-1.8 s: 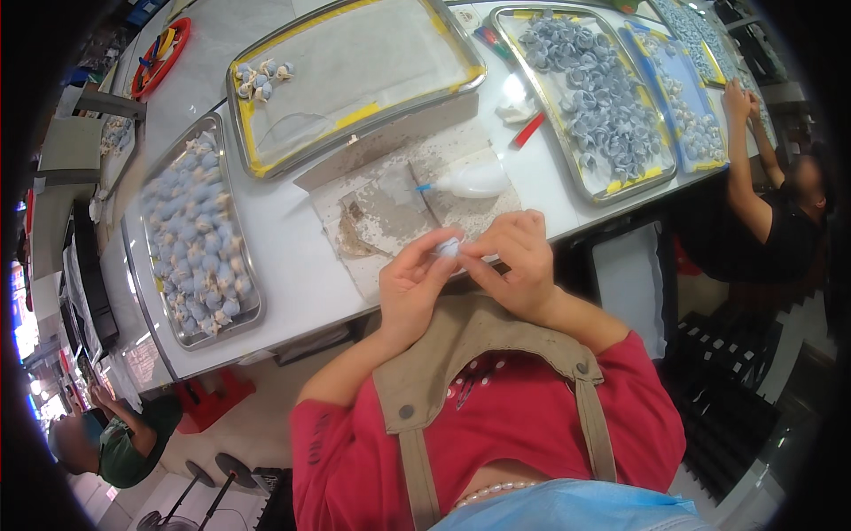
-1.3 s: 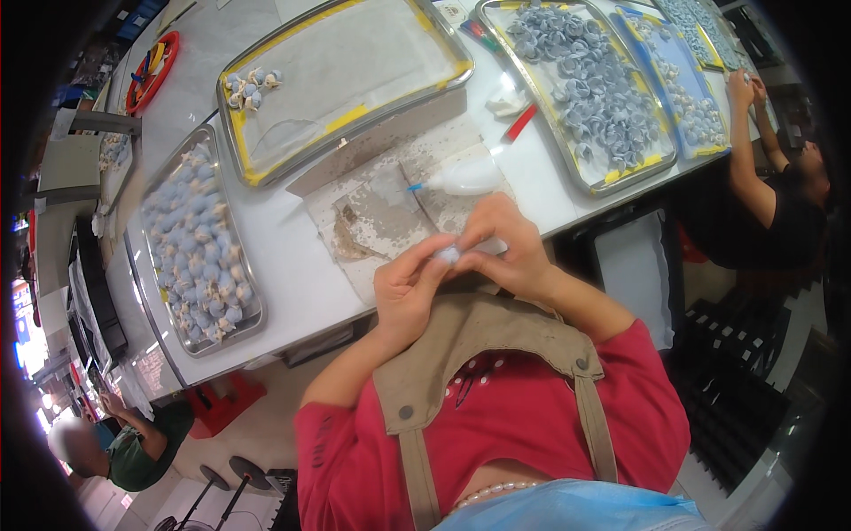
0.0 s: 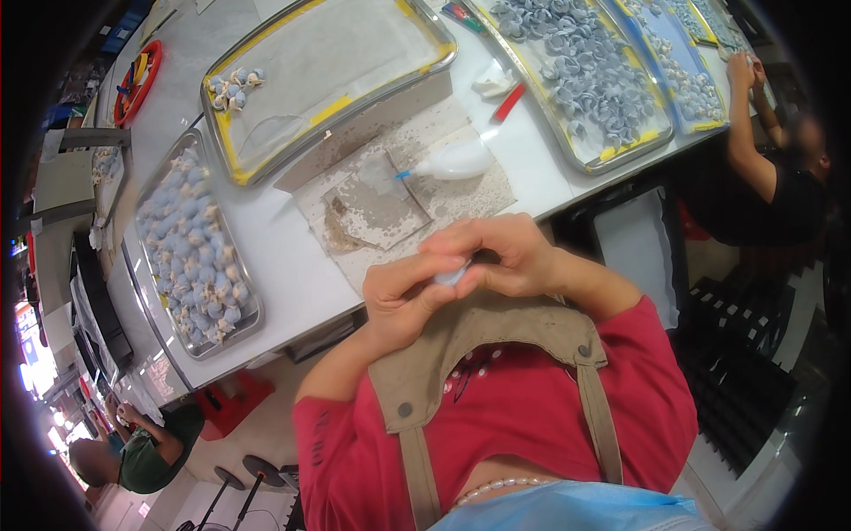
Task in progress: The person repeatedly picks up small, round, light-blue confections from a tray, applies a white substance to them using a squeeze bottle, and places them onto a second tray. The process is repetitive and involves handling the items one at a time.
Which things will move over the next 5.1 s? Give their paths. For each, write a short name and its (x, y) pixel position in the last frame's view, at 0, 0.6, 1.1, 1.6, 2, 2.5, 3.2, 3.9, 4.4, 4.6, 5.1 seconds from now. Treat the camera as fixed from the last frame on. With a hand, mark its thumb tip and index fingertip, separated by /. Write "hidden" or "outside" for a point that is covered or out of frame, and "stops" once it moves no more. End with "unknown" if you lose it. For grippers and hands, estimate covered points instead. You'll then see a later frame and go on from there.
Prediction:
white squeeze bottle with blue tip: (453, 162) (453, 162) (453, 162) (453, 162) (453, 162) (453, 162) (453, 162) (471, 165) (499, 233) (488, 248) (481, 245)
light-blue round figurine: (449, 273) (447, 268) (433, 246) (300, 283) (278, 292) (250, 319) hidden hidden hidden hidden hidden
light-blue round figurine: hidden hidden hidden hidden hidden hidden hidden (389, 206) (411, 242) (414, 250) (411, 250)
left hand: (450, 288)/(456, 262) (446, 283)/(450, 253) (406, 241)/(418, 190) (268, 285)/(300, 265) (251, 302)/(266, 277) (230, 334)/(221, 299) (221, 123)/(219, 118) (387, 220)/(382, 182) (425, 257)/(409, 226) stops
right hand: (460, 284)/(438, 251) (450, 281)/(436, 242) (433, 279)/(435, 225) (466, 191)/(473, 163) (488, 154)/(488, 145) (493, 141)/(490, 134) (493, 143)/(490, 136) (482, 169)/(490, 146) (500, 237)/(516, 208) (485, 253)/(507, 220) (478, 251)/(500, 221)

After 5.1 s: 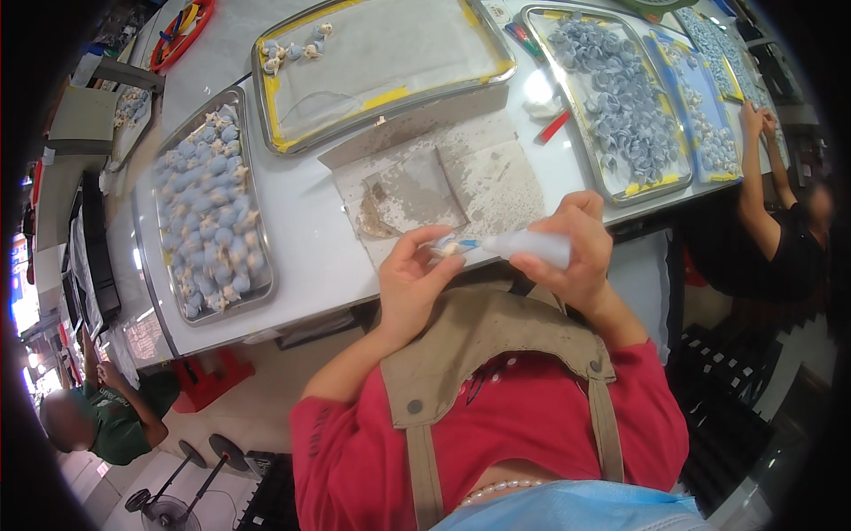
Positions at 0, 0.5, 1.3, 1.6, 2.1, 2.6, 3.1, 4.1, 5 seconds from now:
white squeeze bottle with blue tip: (529, 247) (530, 241) (500, 167) stops
light-blue round figurine: (444, 247) (448, 244) (453, 245) (472, 245) (474, 241) (470, 239) (476, 256) (440, 254) hidden
small light-blue shell cap: hidden hidden hidden (622, 169) (480, 235) hidden hidden hidden hidden
left hand: (458, 261)/(447, 228) (455, 255)/(443, 227) (451, 257)/(447, 228) (473, 255)/(471, 225) (463, 244)/(472, 221) (468, 251)/(474, 223) (473, 270)/(477, 238) (439, 265)/(445, 235) (326, 45)/(322, 33)
right hand: (514, 257)/(539, 231) (515, 250)/(538, 227) (578, 168)/(592, 160) (606, 164)/(618, 156) (489, 251)/(494, 229) (487, 254)/(491, 244) (482, 277)/(468, 227) (444, 272)/(427, 223) (523, 165)/(529, 145)

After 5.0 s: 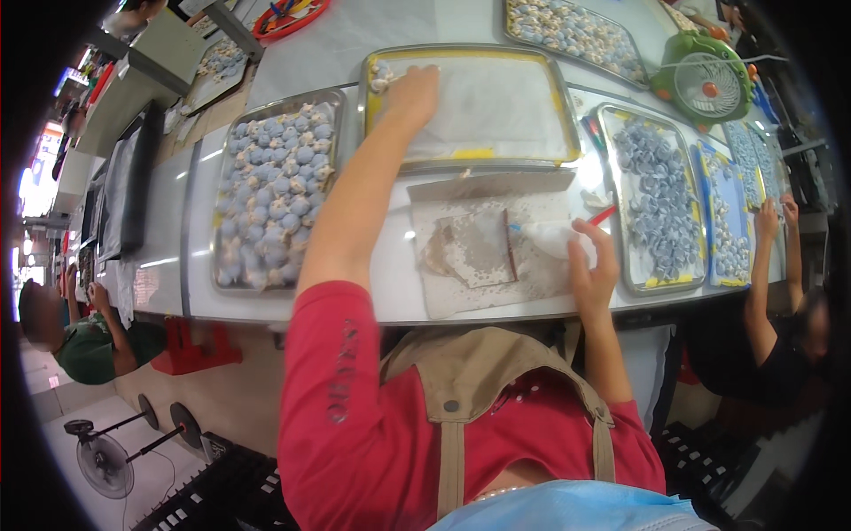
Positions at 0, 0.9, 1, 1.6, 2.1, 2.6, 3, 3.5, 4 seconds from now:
white squeeze bottle with blue tip: (555, 240) (574, 305) (572, 308) (571, 308) (571, 300) (558, 252) (569, 241) stops
light-blue round figurine: hidden (490, 289) (491, 291) (493, 294) (489, 291) (500, 291) (508, 295) stops
small light-blue shell cap: hidden hidden hidden hidden hidden hidden (649, 236) (593, 243) (511, 293)
left hand: (430, 84)/(429, 72) (495, 306)/(495, 276) (497, 307)/(496, 277) (496, 305)/(494, 277) (489, 301)/(489, 274) (493, 296)/(497, 266) (509, 302)/(508, 274) (503, 302)/(506, 280) (505, 310)/(507, 281)
right hand: (572, 243)/(580, 227) (557, 311)/(583, 293) (553, 315)/(580, 297) (553, 313)/(578, 299) (558, 302)/(580, 288) (562, 256)/(574, 246) (645, 234)/(652, 222) (603, 263)/(601, 246) (521, 315)/(518, 298)

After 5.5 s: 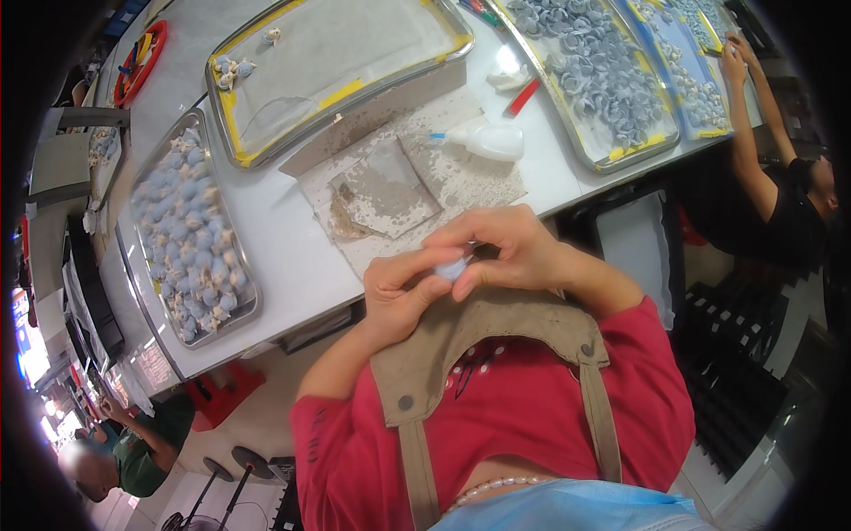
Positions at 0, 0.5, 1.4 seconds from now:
light-blue round figurine: (451, 268) (411, 280) hidden
left hand: (447, 285)/(453, 252) (398, 280)/(394, 253) (253, 84)/(241, 72)
right hand: (457, 297)/(438, 245) (428, 299)/(397, 237) (486, 152)/(487, 124)

